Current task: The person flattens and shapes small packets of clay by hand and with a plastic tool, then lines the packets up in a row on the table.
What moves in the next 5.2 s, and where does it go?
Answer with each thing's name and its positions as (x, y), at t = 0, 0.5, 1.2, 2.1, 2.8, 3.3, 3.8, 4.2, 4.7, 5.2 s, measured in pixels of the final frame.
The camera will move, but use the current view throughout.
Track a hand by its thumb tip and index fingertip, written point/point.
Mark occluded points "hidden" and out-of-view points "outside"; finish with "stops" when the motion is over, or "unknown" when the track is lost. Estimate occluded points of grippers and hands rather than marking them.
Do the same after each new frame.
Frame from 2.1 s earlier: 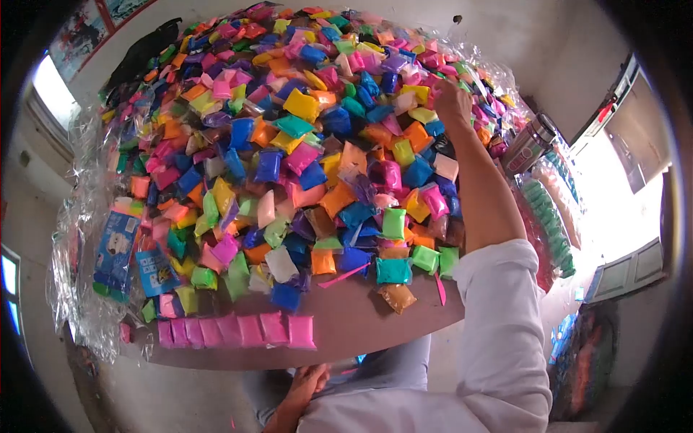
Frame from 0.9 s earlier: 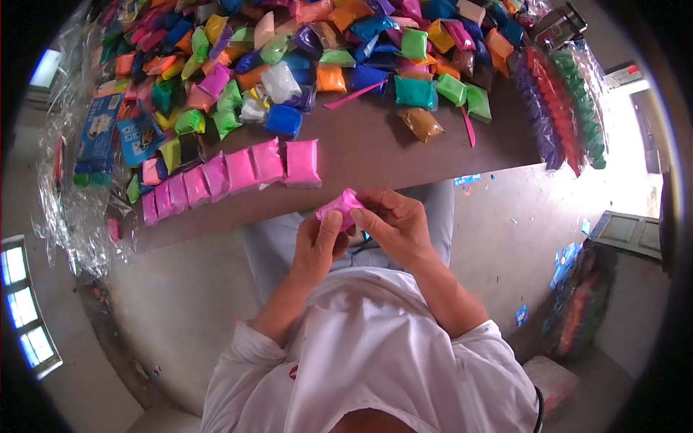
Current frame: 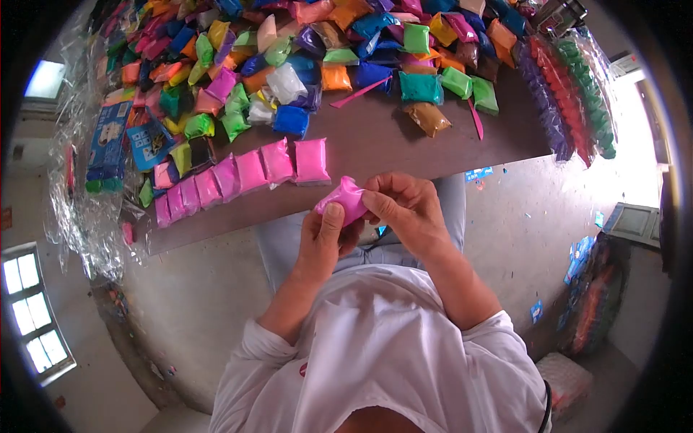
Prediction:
pink clay packet: (343, 201) (352, 203) (353, 204) (346, 196) (515, 137) hidden hidden hidden hidden hidden
pink clay packet: hidden hidden hidden hidden hidden hidden (419, 55) (419, 55) (417, 55) (434, 91)
orange clay packet: hidden hidden hidden hidden (463, 55) (463, 55) (453, 41) (443, 29) (436, 29) (436, 29)
left hand: (334, 202)/(357, 205) (348, 207)/(367, 217) (345, 203)/(363, 220) (335, 195)/(356, 209) (389, 184)/(385, 206) (385, 170)/(382, 201) (384, 150)/(382, 172) (385, 154)/(381, 171) (388, 155)/(382, 173) (382, 155)/(384, 176)
right hand: (371, 191)/(365, 197) (375, 187)/(374, 195) (371, 189)/(363, 191) (391, 185)/(369, 183) (527, 156)/(533, 150) unknown

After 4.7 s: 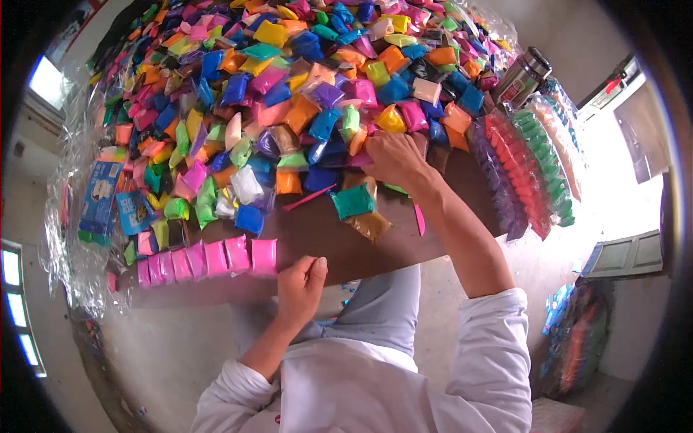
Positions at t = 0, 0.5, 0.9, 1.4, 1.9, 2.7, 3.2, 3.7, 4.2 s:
pink clay packet: (362, 158) (357, 211) (312, 257) (312, 262) (314, 264) (320, 258) (307, 267) (313, 274) (313, 280)
left hand: (324, 260)/(322, 273) (316, 262)/(321, 277) (314, 270)/(315, 278) (313, 274)/(316, 281) (308, 274)/(315, 284) (284, 257)/(298, 286) (312, 273)/(318, 278) (317, 275)/(323, 278) (321, 284)/(324, 281)
right hand: (369, 167)/(377, 151) (375, 208)/(365, 206) (320, 263)/(317, 261) (328, 247)/(320, 249) (329, 259)/(319, 260) (333, 261)/(334, 268) (318, 278)/(316, 269) (324, 263)/(319, 264) (322, 270)/(319, 269)

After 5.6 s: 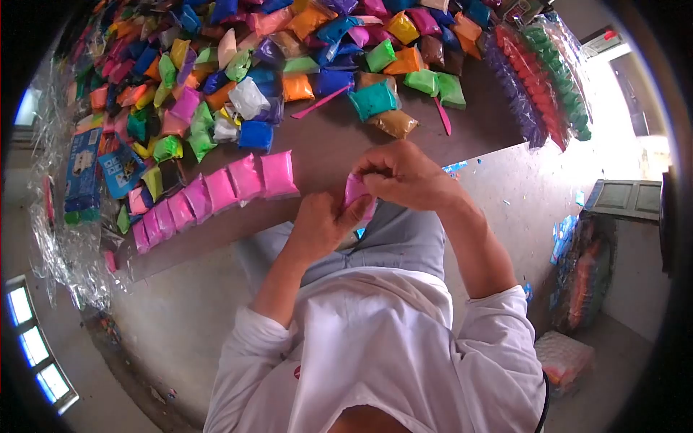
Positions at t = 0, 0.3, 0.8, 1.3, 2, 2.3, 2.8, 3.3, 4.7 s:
pink clay packet: (358, 196) (359, 197) (360, 195) (360, 198) (354, 195) (351, 216) (321, 241) (331, 249) (324, 243)
left hand: (369, 200)/(357, 206) (370, 201)/(358, 205) (369, 201)/(357, 209) (371, 202)/(361, 203) (360, 198)/(359, 205) (353, 221)/(353, 230) (326, 243)/(326, 240) (340, 253)/(332, 254) (324, 234)/(335, 238)
right hand: (370, 180)/(358, 176) (374, 178)/(359, 176) (374, 177)/(364, 177) (373, 182)/(360, 178) (376, 176)/(362, 171) (363, 197)/(356, 192) (337, 229)/(334, 229) (348, 234)/(336, 233) (327, 210)/(322, 227)

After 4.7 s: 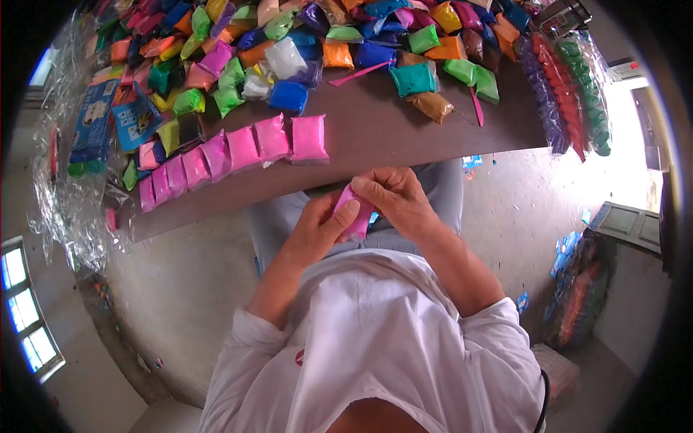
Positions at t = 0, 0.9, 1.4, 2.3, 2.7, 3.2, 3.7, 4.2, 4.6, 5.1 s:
pink clay packet: (353, 212) (350, 186) (337, 184) (325, 186) (330, 185) (360, 136) (352, 134) (351, 129) (360, 131) (361, 130)
left hand: (355, 203)/(362, 210) (337, 186)/(352, 187) (321, 190)/(341, 206) (319, 184)/(341, 202) (313, 179)/(338, 206) (345, 197)/(343, 229) (327, 197)/(327, 225) stops
right hand: (362, 177)/(352, 195) (359, 185)/(346, 185) (343, 198)/(342, 196) (348, 192)/(333, 180) (350, 199)/(341, 184) (375, 145)/(382, 123) (390, 153)/(395, 145) (356, 151)/(359, 125) (375, 131)/(377, 116) (376, 140)/(380, 133)

